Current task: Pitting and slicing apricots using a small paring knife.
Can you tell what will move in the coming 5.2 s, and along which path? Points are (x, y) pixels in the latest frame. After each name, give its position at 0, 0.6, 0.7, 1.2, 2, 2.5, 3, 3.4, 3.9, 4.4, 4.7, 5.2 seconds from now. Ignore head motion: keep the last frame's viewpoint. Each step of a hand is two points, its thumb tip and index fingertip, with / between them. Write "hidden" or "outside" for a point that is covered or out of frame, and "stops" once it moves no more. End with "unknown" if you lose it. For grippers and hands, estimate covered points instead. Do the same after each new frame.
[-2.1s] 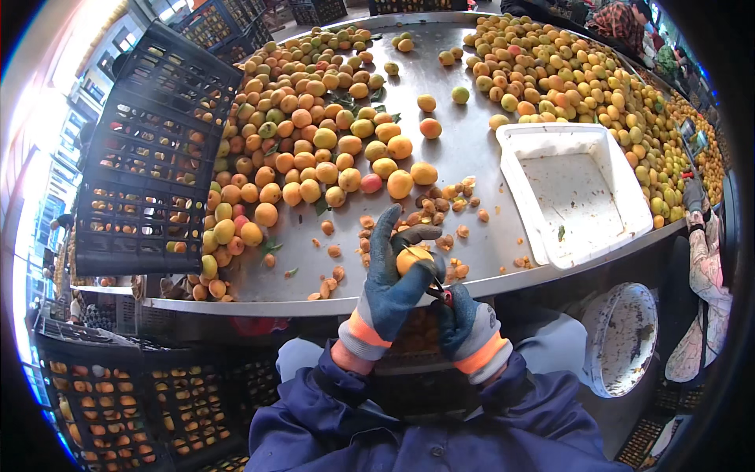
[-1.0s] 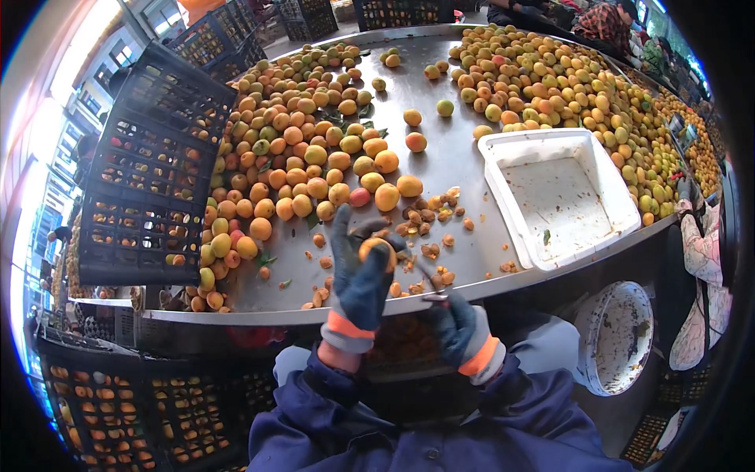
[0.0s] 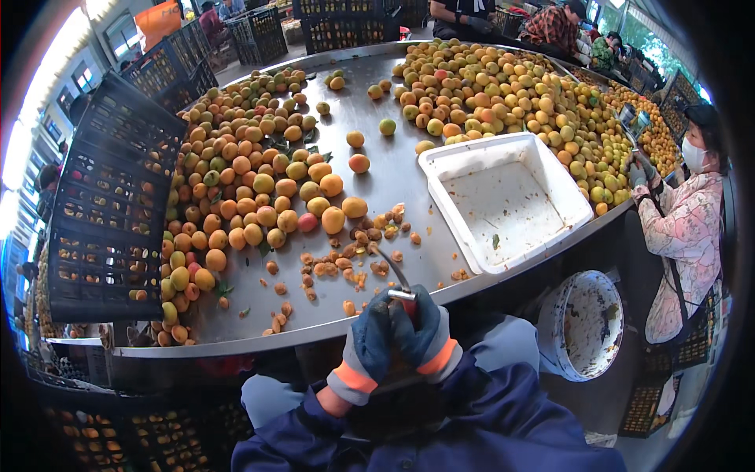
red-handled curved paring knife: (402, 290) (427, 269) (406, 293) (405, 284) (389, 293) (364, 292) (416, 234) (451, 238) (462, 246) (471, 249) (462, 253) (443, 266)
orange apricot: (393, 310) (368, 294) (371, 293) (389, 307) (381, 297) hidden hidden hidden hidden hidden hidden hidden
left hand: (398, 312)/(396, 291) (373, 301)/(370, 282) (370, 293)/(370, 277) (373, 301)/(388, 285) (371, 299)/(377, 304) (367, 307)/(371, 292) (369, 353)/(363, 343) (386, 330)/(381, 321) (391, 340)/(387, 333) (409, 348)/(408, 347) (337, 220)/(329, 211) (346, 229)/(341, 214)
right hand: (389, 305)/(395, 292) (423, 287)/(406, 288) (409, 297)/(399, 295) (396, 302)/(396, 286) (383, 306)/(391, 286) (379, 305)/(375, 286) (404, 256)/(412, 239) (435, 260)/(436, 248) (445, 268)/(447, 256) (464, 265)/(459, 266) (455, 269)/(453, 272) (443, 283)/(435, 284)

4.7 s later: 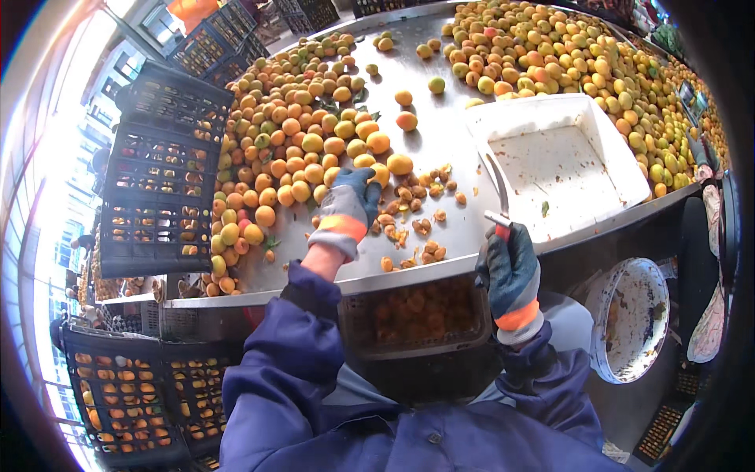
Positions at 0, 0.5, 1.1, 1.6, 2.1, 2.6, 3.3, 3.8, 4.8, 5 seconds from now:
red-handled curved paring knife: (501, 218) (479, 230) (425, 303) (429, 328) (428, 340) (425, 336) (430, 347) stops
orange apricot: (379, 175) (389, 180) (385, 301) (387, 332) (394, 345) (392, 347) (393, 334) (399, 331) (406, 342) (406, 341)
left hand: (379, 178)/(373, 169) (388, 187)/(385, 172) (400, 326)/(397, 271) (385, 339)/(394, 300) (392, 353)/(391, 316) (394, 355)/(388, 310) (390, 338)/(398, 301) (400, 337)/(402, 304) (407, 345)/(404, 301) (388, 335)/(409, 294)
right hand: (493, 235)/(491, 237) (477, 248)/(470, 248) (421, 324)/(420, 308) (428, 345)/(419, 334) (418, 355)/(427, 345) (421, 354)/(419, 339) (426, 366)/(435, 356) (424, 364)/(436, 354) (427, 367)/(429, 359) (424, 366)/(435, 356)

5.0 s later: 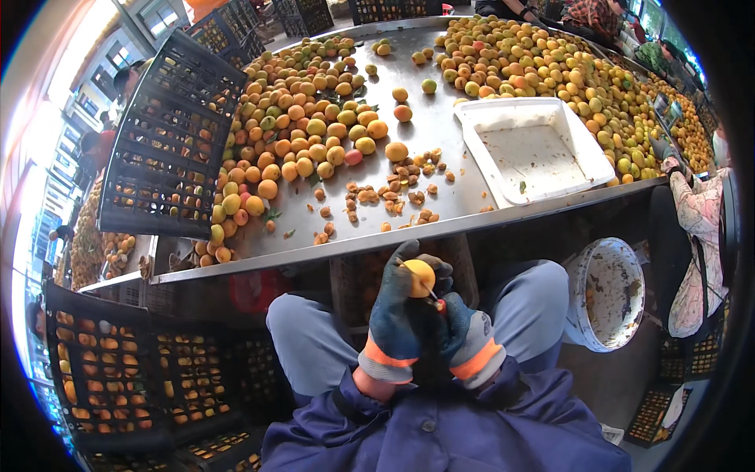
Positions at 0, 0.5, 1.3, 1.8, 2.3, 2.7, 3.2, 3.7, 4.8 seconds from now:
red-handled curved paring knife: (434, 299) (443, 300) (445, 304) (441, 309) (440, 315) (437, 318) (438, 310) (439, 311) (444, 296)
orange apricot: (416, 277) (419, 279) (421, 285) (419, 290) (413, 292) (406, 290) (420, 290) (405, 285) (438, 290)
left hand: (402, 270)/(414, 242) (421, 282)/(407, 242) (432, 282)/(412, 229) (409, 287)/(421, 250) (438, 297)/(391, 218) (437, 288)/(392, 225) (431, 292)/(422, 254) (420, 286)/(379, 224) (425, 285)/(445, 275)
right hand: (428, 314)/(437, 307) (433, 319)/(439, 308) (436, 325)/(445, 314) (428, 330)/(437, 315) (429, 337)/(439, 319) (428, 337)/(429, 325) (429, 328)/(437, 312) (435, 327)/(444, 318) (423, 297)/(432, 283)

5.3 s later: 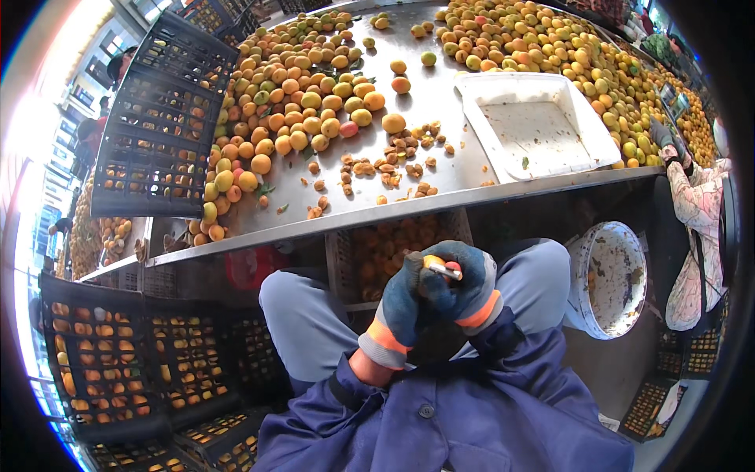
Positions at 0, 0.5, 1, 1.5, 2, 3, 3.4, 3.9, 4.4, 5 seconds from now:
red-handled curved paring knife: (442, 269) (447, 267) (472, 221) (444, 240) (417, 291) (520, 225) (533, 231) (524, 251) (498, 264) (502, 262)
orange apricot: (433, 264) (438, 267) (453, 258) (434, 259) (416, 294) (430, 269) (433, 266) (420, 270) (409, 267) (413, 263)
left hand: (427, 262)/(444, 258) (438, 265)/(438, 240) (400, 248)/(404, 233) (420, 253)/(434, 240) (413, 265)/(439, 252) (425, 257)/(438, 237) (438, 271)/(437, 240) (435, 274)/(431, 244) (414, 263)/(416, 245) (424, 267)/(427, 249)
right hand: (421, 269)/(433, 254) (430, 266)/(440, 258) (471, 231)/(447, 241) (435, 254)/(431, 243) (417, 283)/(421, 267) (496, 232)/(487, 225) (507, 233)/(503, 224) (474, 255)/(472, 250) (444, 264)/(442, 258) (448, 261)/(444, 259)

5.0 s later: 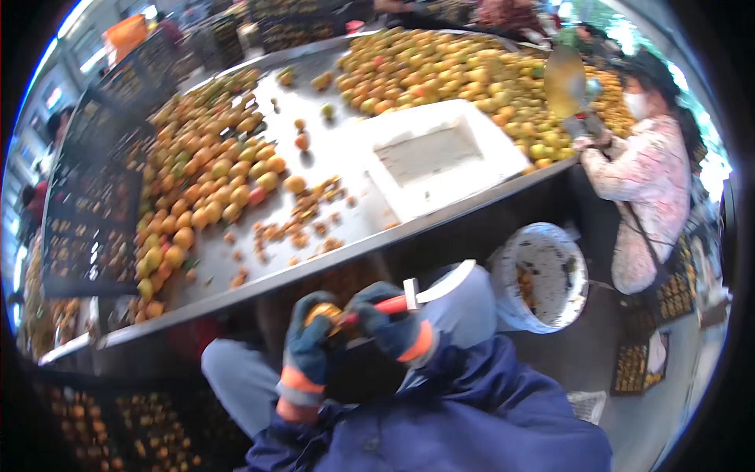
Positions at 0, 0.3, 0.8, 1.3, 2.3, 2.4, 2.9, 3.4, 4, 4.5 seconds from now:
red-handled curved paring knife: (406, 300) (387, 302) (417, 282) (384, 306) (347, 277) (357, 278) (410, 297) (422, 349) (507, 322) (497, 347)
orange apricot: (323, 319) (310, 326) (341, 318) (303, 311) hidden hidden hidden hidden (379, 354) (385, 355)
left hand: (335, 320)/(333, 304) (302, 316)/(313, 303) (321, 307)/(338, 297) (305, 313)/(309, 298) (374, 283)/(376, 260) (380, 283)/(382, 259) (414, 284)/(416, 262) (436, 298)/(436, 277) (397, 359)/(388, 337) (394, 357)/(388, 337)
right hand: (353, 311)/(350, 309) (342, 313)/(336, 314) (370, 292)/(365, 297) (343, 313)/(336, 305) (308, 280)/(313, 269) (325, 291)/(331, 277) (404, 314)/(401, 301) (498, 327)/(488, 318) (491, 303)/(463, 335) (484, 333)/(452, 352)

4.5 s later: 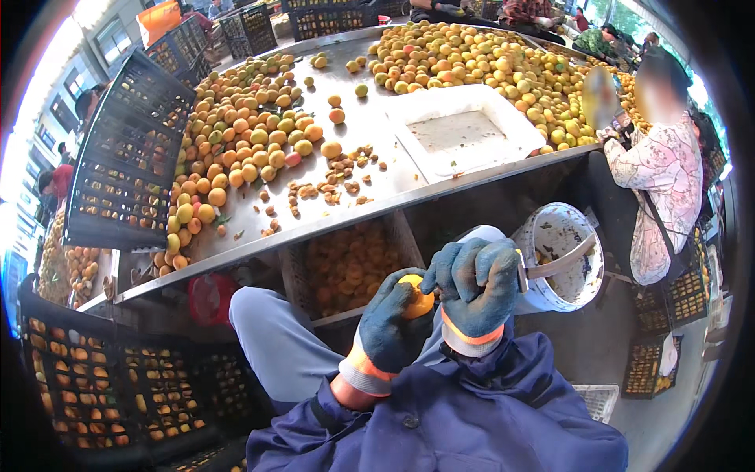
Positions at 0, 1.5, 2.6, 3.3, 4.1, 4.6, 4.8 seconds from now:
red-handled curved paring knife: (525, 273) (482, 258) (380, 282) (382, 270) (398, 180) (400, 179) (386, 188)
orange apricot: (414, 296) (399, 300) (365, 269) (365, 287) hidden hidden hidden
orange apricot: (332, 149) (332, 149) (332, 149) (332, 149) (332, 149) (339, 159) (335, 189)
left hand: (423, 297)/(419, 279) (428, 315)/(414, 283) (383, 283)/(371, 248) (371, 291)/(371, 266) (322, 148)/(322, 136) (349, 147)/(345, 147) (353, 192)/(344, 157)
right hand: (513, 253)/(482, 281) (456, 241)/(443, 270) (384, 281)/(361, 253) (371, 256)/(373, 239) (386, 195)/(381, 178) (395, 190)/(391, 190) (384, 195)/(374, 201)

